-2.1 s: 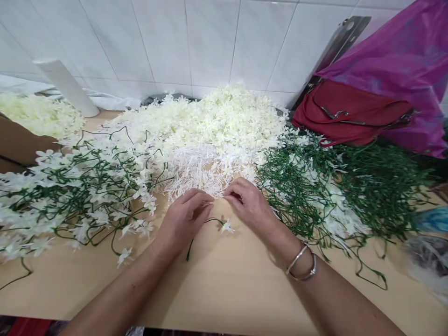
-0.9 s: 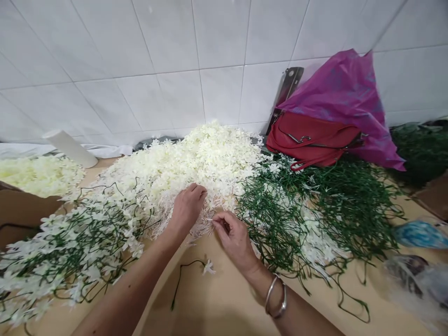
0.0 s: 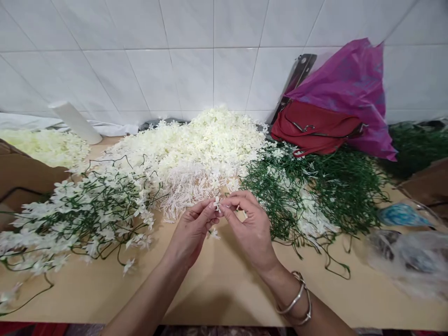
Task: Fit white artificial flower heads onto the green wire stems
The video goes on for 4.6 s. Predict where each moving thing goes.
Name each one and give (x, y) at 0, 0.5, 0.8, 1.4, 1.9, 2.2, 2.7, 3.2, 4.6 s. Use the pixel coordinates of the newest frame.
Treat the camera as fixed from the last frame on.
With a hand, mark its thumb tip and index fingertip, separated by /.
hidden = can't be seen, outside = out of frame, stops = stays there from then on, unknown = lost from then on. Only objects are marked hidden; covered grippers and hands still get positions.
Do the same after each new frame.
green wire stem with a white flower: (211, 233) (211, 233) (203, 234) (192, 235) (201, 234) (209, 208) (212, 216) (214, 218) (215, 219)
white artificial flower head: (216, 203) (225, 228) (228, 226) (240, 235) (251, 230) (235, 211) (229, 214) stops
left hand: (217, 205)/(217, 203) (227, 237)/(232, 225) (208, 233)/(214, 215) (181, 262)/(192, 260) (206, 242)/(209, 245) (212, 212)/(216, 206) (217, 216)/(222, 214) (219, 219)/(225, 216) (221, 221)/(225, 219)
right hand: (224, 205)/(220, 207) (231, 230)/(225, 233) (229, 230)/(230, 232) (241, 236)/(247, 238) (251, 230)/(258, 232) (234, 210)/(241, 206) (228, 213)/(234, 210) (228, 214)/(234, 214) (229, 216)/(229, 208)

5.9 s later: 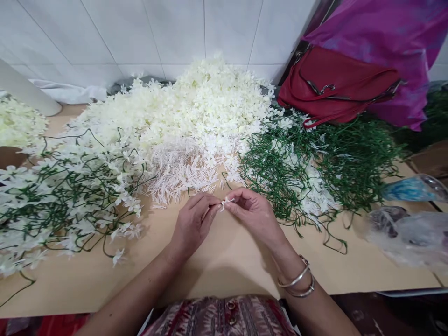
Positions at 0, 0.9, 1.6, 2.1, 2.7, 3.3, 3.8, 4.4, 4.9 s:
white artificial flower head: hidden hidden (205, 194) (202, 192) (202, 193) (207, 189) (209, 194) (206, 200) (260, 176)
right hand: (224, 203)/(227, 201) (234, 172)/(230, 174) (222, 181)/(222, 185) (224, 183)/(222, 185) (209, 197)/(211, 197) (207, 195)/(208, 185) (209, 194)/(211, 194) (209, 198)/(207, 196) (264, 173)/(263, 173)

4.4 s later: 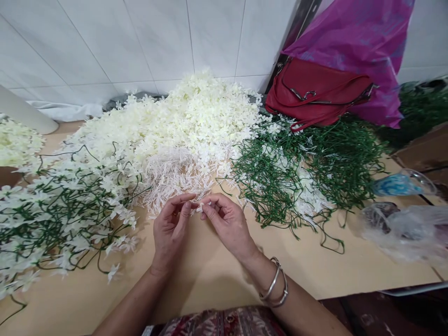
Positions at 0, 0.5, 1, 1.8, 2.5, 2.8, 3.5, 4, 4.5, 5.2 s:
white artificial flower head: (200, 208) (251, 181) (248, 179) (256, 176) (245, 178) (245, 178) (211, 197) (214, 195) (210, 198) (207, 204)
green wire stem: (222, 188) (222, 188) (222, 188) (222, 188) (222, 188) (218, 181) (200, 216) (188, 218) (189, 221) (194, 222)
left hand: (189, 203)/(192, 197) (207, 175)/(212, 171) (201, 169)/(202, 171) (209, 183)/(210, 179) (217, 176)/(217, 179) (207, 172)/(209, 175) (208, 198)/(211, 194) (204, 199)/(204, 195) (204, 203)/(206, 202) (205, 204)/(207, 208)
right hand: (203, 205)/(201, 204) (254, 178)/(253, 178) (252, 176)/(251, 177) (257, 175)/(260, 178) (248, 177)/(249, 179) (247, 177)/(249, 179) (212, 194)/(215, 196) (213, 195)/(216, 194) (209, 199)/(213, 200) (206, 199)/(209, 204)

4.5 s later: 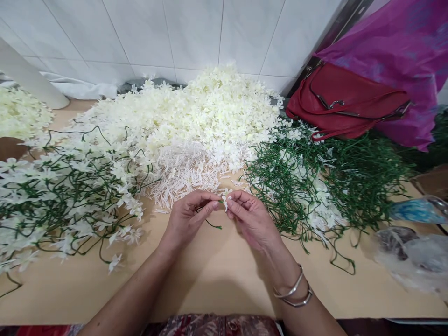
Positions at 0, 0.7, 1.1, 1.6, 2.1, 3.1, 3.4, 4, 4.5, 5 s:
white artificial flower head: (225, 199) (220, 205) (222, 204) (221, 201) (218, 202) (206, 180) (211, 183) hidden hidden hidden
green wire stem: (211, 223) (213, 224) (217, 223) (213, 218) (214, 218) (199, 197) (203, 200) (217, 205) (224, 217) (216, 210)
small white plastic stamen: hidden hidden hidden hidden hidden hidden (236, 187) (243, 190) stops
left hand: (218, 203)/(219, 202) (219, 205)/(218, 209) (221, 203)/(221, 206) (218, 201)/(218, 208) (217, 201)/(216, 210) (208, 196)/(200, 176) (212, 198)/(207, 178) (216, 199)/(215, 193) (223, 208)/(224, 204) (217, 207)/(221, 201)
right hand: (226, 200)/(228, 202) (221, 200)/(223, 205) (223, 200)/(224, 202) (223, 199)/(225, 203) (218, 198)/(222, 205) (240, 188)/(234, 191) (244, 187)/(236, 190) (244, 185)/(248, 180) (243, 190)/(249, 186) (240, 191)/(245, 188)

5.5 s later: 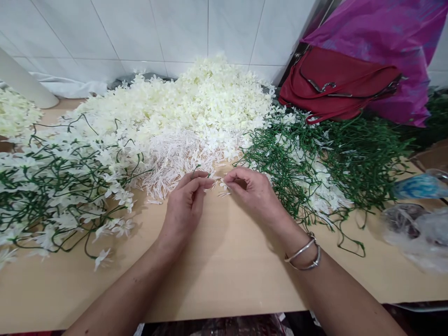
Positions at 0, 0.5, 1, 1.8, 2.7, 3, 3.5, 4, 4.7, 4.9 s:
green wire stem: (201, 175) (200, 178) (202, 178) (201, 181) (197, 178) (204, 178) (207, 179) (208, 182) (207, 183) (207, 186)
white artificial flower head: (219, 183) (217, 184) (219, 188) (219, 185) (214, 184) (222, 181) (225, 185) (225, 188) (224, 192) (224, 194)
left hand: (205, 184)/(214, 185) (213, 183)/(214, 188) (215, 185)/(217, 188) (217, 186)/(215, 185) (210, 183)/(207, 184) (217, 186)/(216, 181) (212, 185)/(214, 180) (210, 186)/(214, 185) (216, 191)/(217, 193) (219, 195)/(218, 195)
right hand: (230, 182)/(225, 183) (223, 182)/(225, 182) (221, 185)/(225, 183) (219, 183)/(222, 182) (214, 188)/(212, 185) (228, 178)/(226, 178) (221, 181)/(223, 183) (220, 186)/(223, 190) (221, 191)/(225, 191) (219, 194)/(225, 193)

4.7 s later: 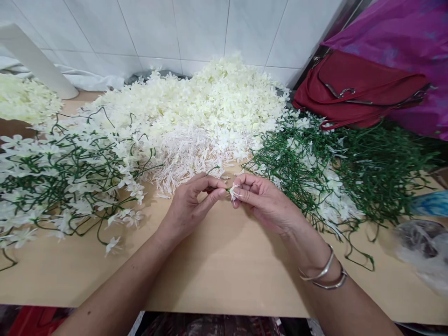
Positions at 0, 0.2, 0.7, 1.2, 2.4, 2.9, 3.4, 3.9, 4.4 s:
white artificial flower head: (233, 192) (232, 194) (225, 186) (230, 191) (228, 192) (231, 195) (230, 189) (229, 190) (226, 191)
right hand: (232, 190)/(235, 191) (229, 193)/(234, 193) (224, 192)/(224, 183) (228, 189)/(231, 190) (230, 190)/(231, 190) (234, 193)/(231, 196) (226, 194)/(227, 187) (227, 190)/(229, 189) (227, 191)/(229, 196)

